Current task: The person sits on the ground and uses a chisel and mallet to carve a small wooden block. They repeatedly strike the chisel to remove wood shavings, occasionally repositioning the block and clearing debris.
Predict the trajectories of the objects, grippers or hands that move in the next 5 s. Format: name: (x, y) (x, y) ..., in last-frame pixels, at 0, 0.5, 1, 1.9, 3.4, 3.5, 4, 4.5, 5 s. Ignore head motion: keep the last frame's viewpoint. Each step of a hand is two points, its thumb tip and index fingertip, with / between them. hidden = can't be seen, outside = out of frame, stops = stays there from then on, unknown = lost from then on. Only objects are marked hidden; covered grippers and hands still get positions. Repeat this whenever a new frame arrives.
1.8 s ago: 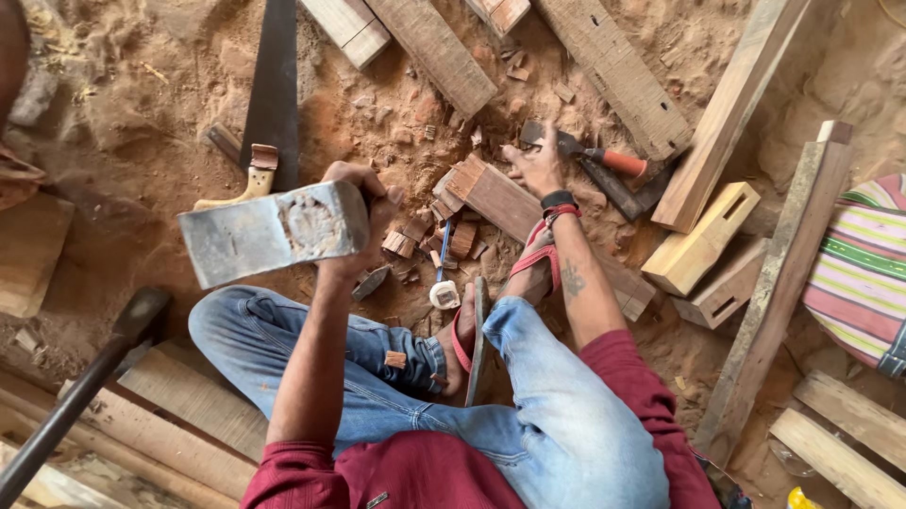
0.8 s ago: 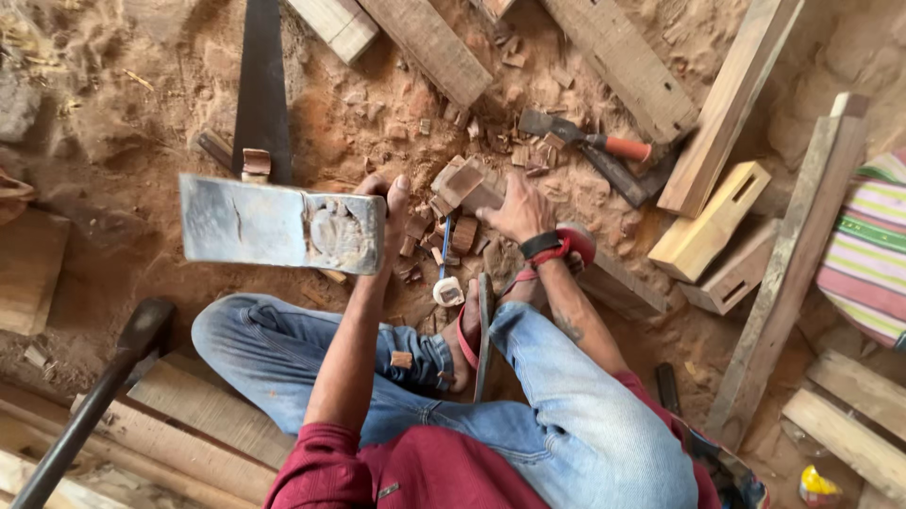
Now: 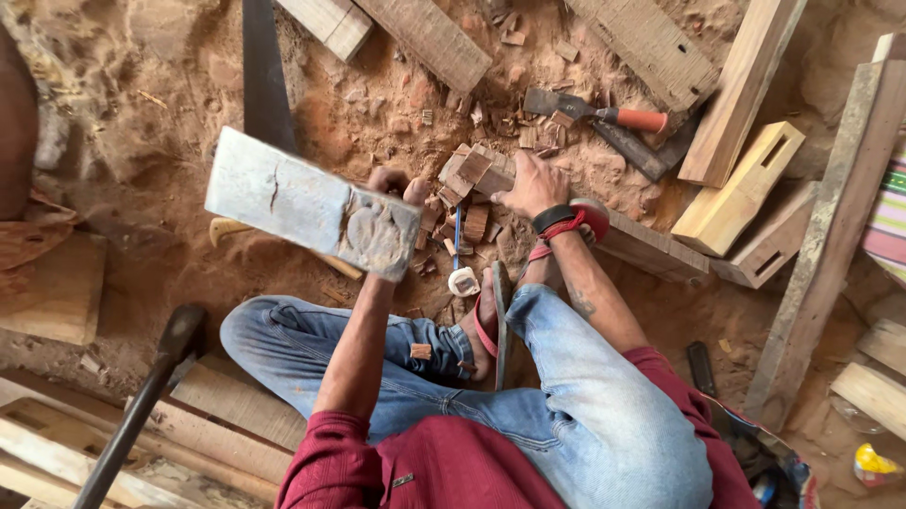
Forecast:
steel adze with dark handle: (347, 219) (440, 160) (455, 144) (463, 158) (466, 128) (471, 127) (464, 134) (449, 171) (447, 162)
left hand: (423, 176)/(408, 183) (424, 220)/(433, 226) (435, 215)/(439, 203) (450, 206)/(444, 208) (441, 200)/(440, 176) (446, 207)/(444, 176) (437, 203)/(438, 190) (432, 219)/(427, 217) (440, 203)/(442, 200)
right hand: (498, 198)/(521, 170) (490, 190)/(518, 157) (491, 191)/(518, 159) (488, 189)/(517, 144) (494, 191)/(526, 139) (492, 192)/(523, 150) (494, 191)/(522, 151) (496, 189)/(523, 153) (497, 189)/(526, 133)

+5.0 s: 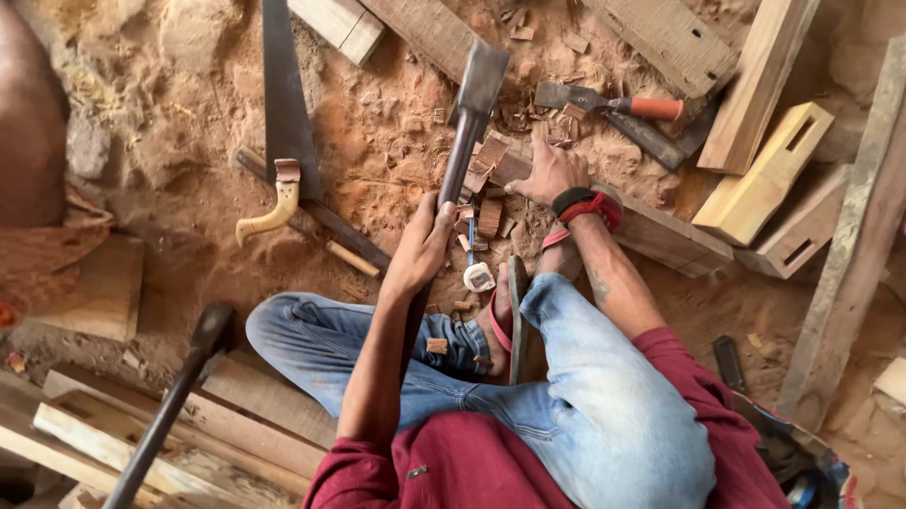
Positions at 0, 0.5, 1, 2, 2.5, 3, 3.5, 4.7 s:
steel adze with dark handle: (459, 158) (480, 157) (478, 162) (478, 137) (492, 127) (470, 110) (486, 142) (457, 141)
left hand: (453, 199)/(455, 197) (465, 198)/(468, 199) (470, 198)/(467, 201) (460, 193)/(464, 200) (464, 200)/(468, 186) (446, 183)/(452, 172) (460, 209)/(459, 198) (452, 183)/(455, 191)
right hand: (513, 186)/(540, 129) (507, 190)/(536, 144) (508, 186)/(536, 136) (512, 193)/(540, 153) (509, 188)/(539, 153) (509, 190)/(538, 128) (510, 186)/(539, 140) (520, 188)/(541, 148)

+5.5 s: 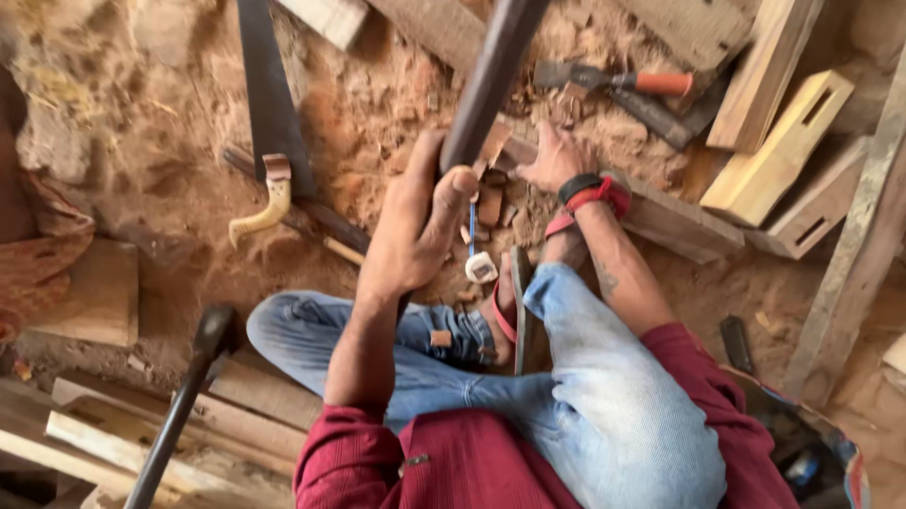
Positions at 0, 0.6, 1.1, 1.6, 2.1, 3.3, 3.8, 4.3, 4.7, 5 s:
steel adze with dark handle: (478, 106) (455, 139) (278, 187) (281, 259) (278, 250) (301, 258) (308, 270) (340, 252) (154, 219) (402, 141)
chisel with orange handle: (613, 79) (613, 79) (613, 79) (613, 79) (613, 79) (527, 98) (511, 92) (500, 81) (464, 104) (473, 108)
reddish-brown wooden beam with notched end: (612, 194) (611, 179) (607, 176) (586, 187) stops
left hand: (458, 179)/(458, 161) (439, 223)/(438, 209) (351, 172)/(347, 183) (356, 209)/(339, 215) (360, 209)/(343, 215) (369, 207)/(357, 220) (384, 210)/(373, 232) (418, 220)/(403, 219) (320, 235)/(287, 188) (386, 172)/(380, 172)
right hand: (519, 168)/(542, 128) (509, 161)/(541, 108) (527, 163)/(536, 99) (506, 184)/(519, 122) (478, 153)/(496, 118) (508, 98)/(516, 71) (475, 97)/(497, 89) (459, 79)/(479, 88) (429, 112)/(454, 112) (442, 113)/(462, 113)

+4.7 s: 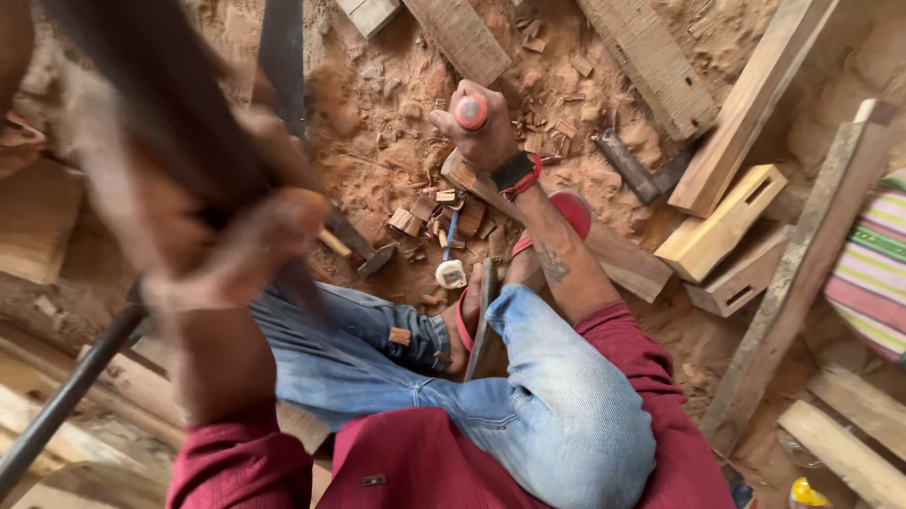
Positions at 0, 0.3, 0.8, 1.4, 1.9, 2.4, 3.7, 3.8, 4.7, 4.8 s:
steel adze with dark handle: (177, 120) (408, 132) (344, 152) (412, 176) (342, 165) (426, 143) (379, 232) (380, 231) (401, 227) (402, 230)
chisel with orange handle: (470, 116) (477, 123) (511, 107) (479, 149) (509, 102) (497, 117) (619, 143) stops
left hand: (338, 183)/(315, 130) (387, 157)/(379, 157) (371, 217)/(328, 161) (407, 209)/(396, 181) (379, 234)/(360, 221) (405, 182)/(399, 153) (384, 262)/(371, 248) (383, 263)/(371, 251) (397, 258)/(379, 240) (399, 274)/(379, 247)
right hand: (435, 115)/(458, 122) (445, 120)/(464, 125) (485, 103)/(498, 107) (442, 146)/(457, 142) (476, 96)/(491, 105) (471, 109)/(478, 118) (553, 117)/(582, 82) (554, 113)/(565, 97) (506, 204)/(532, 169) (509, 202)/(539, 155)

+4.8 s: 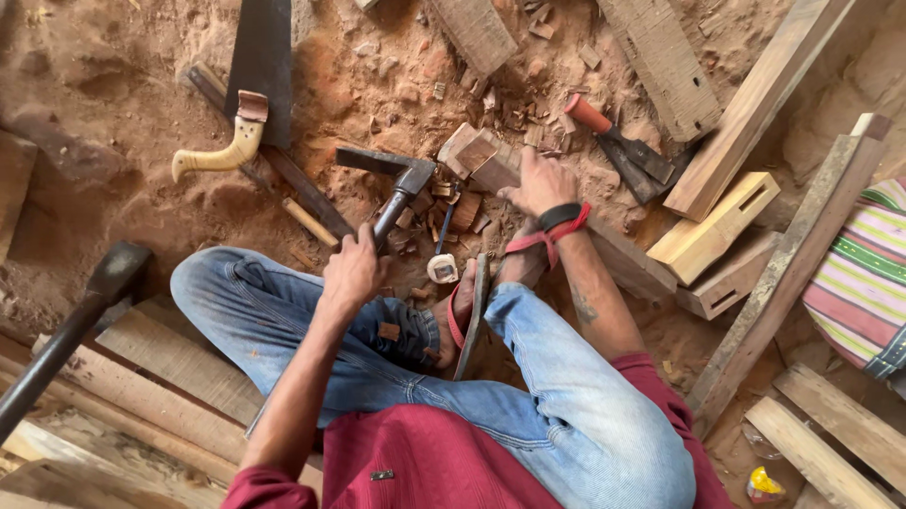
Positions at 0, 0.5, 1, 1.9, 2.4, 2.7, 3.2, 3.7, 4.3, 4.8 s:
steel adze with dark handle: (389, 216) (444, 160) (469, 136) (461, 141) (475, 154) (488, 127) (507, 142) (481, 122) (494, 116) (495, 119)
reddish-brown wooden beam with notched end: (556, 212) (567, 218) (572, 219) (573, 223) (566, 218) (568, 222) (567, 219) (571, 220) stops
left hand: (386, 262)/(365, 234) (417, 220)/(431, 196) (448, 193)/(452, 167) (447, 180)/(449, 175) (464, 188)/(463, 169) (460, 183)/(465, 158) (455, 212)/(459, 186) (443, 193)/(447, 162) (463, 181)/(466, 146) (460, 181)/(466, 149)
right hand: (501, 192)/(534, 145) (497, 191)/(530, 159) (493, 191)/(524, 160) (491, 189)/(526, 149) (491, 184)/(528, 145) (489, 188)/(522, 160) (489, 190)/(521, 161) (488, 189)/(521, 160) (490, 188)/(524, 158) (487, 186)/(522, 150)

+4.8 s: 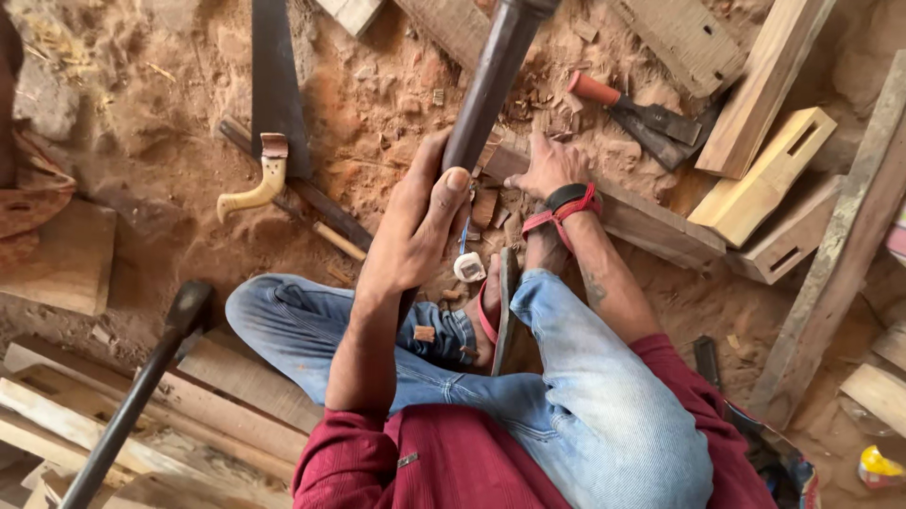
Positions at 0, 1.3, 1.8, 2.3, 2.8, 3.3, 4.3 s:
steel adze with dark handle: (480, 113) (466, 133) (473, 117) (455, 114) (472, 146) (469, 160) (378, 203)
left hand: (454, 179)/(461, 148) (452, 186)/(461, 185) (453, 172)/(463, 159) (438, 170)/(448, 150) (455, 198)/(461, 198) (458, 203)/(460, 198) (373, 229)/(356, 218)

